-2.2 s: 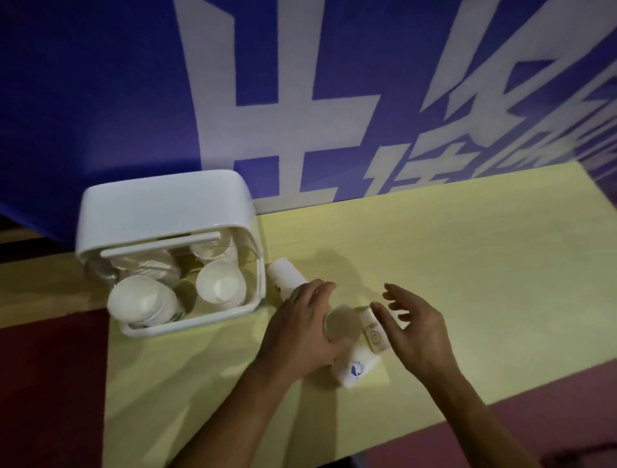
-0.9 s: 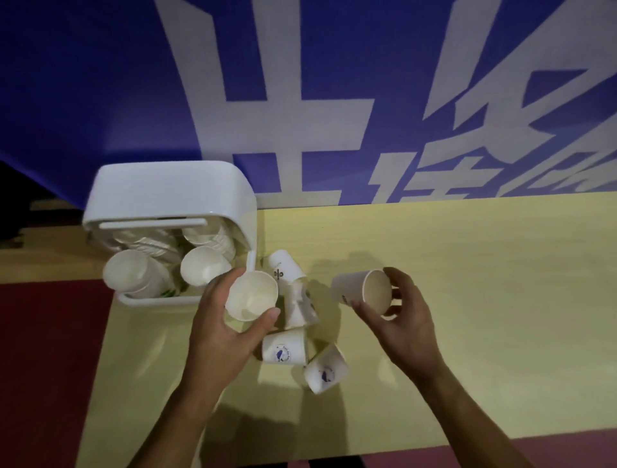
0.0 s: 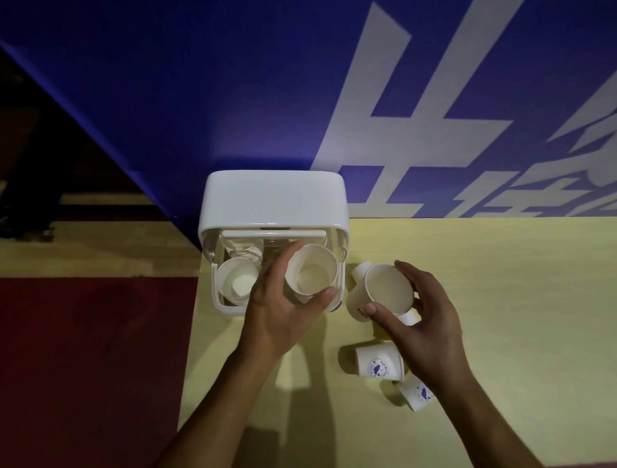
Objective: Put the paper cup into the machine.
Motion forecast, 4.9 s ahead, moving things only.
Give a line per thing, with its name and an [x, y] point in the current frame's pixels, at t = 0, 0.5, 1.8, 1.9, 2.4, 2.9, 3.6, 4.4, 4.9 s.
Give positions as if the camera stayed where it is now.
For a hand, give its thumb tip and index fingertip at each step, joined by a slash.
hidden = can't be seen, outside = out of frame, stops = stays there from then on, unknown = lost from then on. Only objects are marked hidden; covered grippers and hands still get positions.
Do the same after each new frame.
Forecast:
paper cup with dark lettering: [382, 292] [380, 286] [314, 277] [313, 277] [320, 276] [320, 276] [320, 276] [320, 276] hidden
paper cup with percent sign: [362, 271] [362, 271] [362, 271] [362, 271] [362, 271] [384, 265] [429, 253] [302, 291] [246, 292]
paper cup with green leaf print: [409, 317] [409, 317] [409, 317] [409, 317] [409, 317] [409, 317] [425, 299] [398, 293] [323, 271]
left hand: [332, 290]/[303, 242] [331, 296]/[308, 254] [295, 277]/[306, 253] [293, 277]/[304, 252] [380, 309]/[393, 281] [372, 292]/[387, 277] [443, 255]/[413, 232] [313, 304]/[283, 254] [266, 316]/[233, 265]
right hand: [373, 309]/[393, 265] [368, 300]/[391, 258] [298, 289]/[323, 254] [297, 289]/[323, 255] [397, 316]/[417, 292] [433, 343]/[448, 322] [408, 314]/[428, 307] [405, 301]/[424, 266] [303, 290]/[333, 248]

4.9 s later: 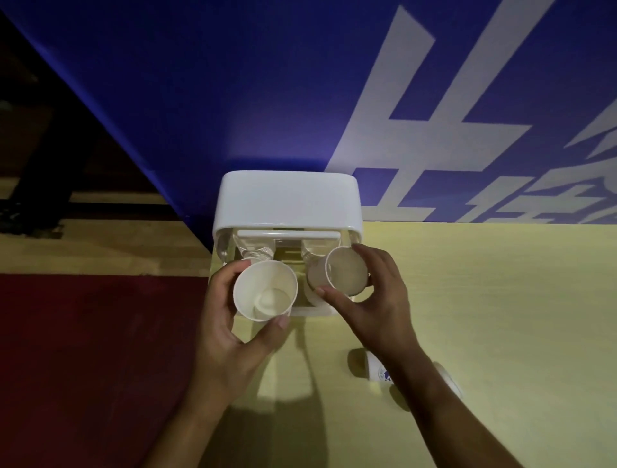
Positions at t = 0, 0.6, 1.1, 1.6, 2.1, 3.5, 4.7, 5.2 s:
paper cup with percent sign: [265, 290] [276, 288] [334, 268] [326, 277] [327, 278] [320, 271] [320, 271] hidden
paper cup with green leaf print: [339, 272] [326, 277] hidden hidden hidden hidden hidden hidden
paper cup with blue logo: [377, 368] [377, 368] [377, 368] [377, 368] [377, 368] [418, 395] [289, 298] [288, 283]
paper cup with blue logo: [447, 382] [447, 382] [447, 382] [447, 382] [447, 382] [447, 406] [363, 280] [340, 271]
left hand: [284, 315]/[252, 264] [295, 309]/[262, 263] [352, 292]/[321, 241] [341, 296]/[318, 254] [344, 302]/[317, 251] [446, 416]/[405, 353] [310, 319]/[279, 271] [312, 301]/[279, 257]
right hand: [319, 290]/[349, 250] [307, 291]/[333, 255] [349, 272]/[357, 236] [335, 282]/[339, 255] [352, 280]/[358, 253] [454, 382]/[436, 415] [345, 294]/[375, 248] [323, 293]/[348, 249]

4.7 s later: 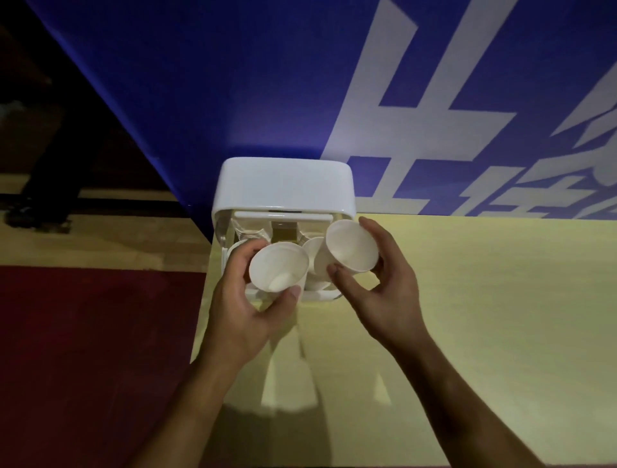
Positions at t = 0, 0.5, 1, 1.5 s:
paper cup with blue logo: [279, 269] [279, 256] [272, 248] [321, 239]
paper cup with blue logo: [347, 250] [329, 248] [319, 255] hidden
left hand: [296, 286]/[270, 244] [299, 271]/[271, 232] [292, 263]/[266, 225] [340, 261]/[316, 217]
right hand: [331, 266]/[361, 222] [313, 270]/[338, 230] [310, 267]/[329, 238] [340, 244]/[342, 216]

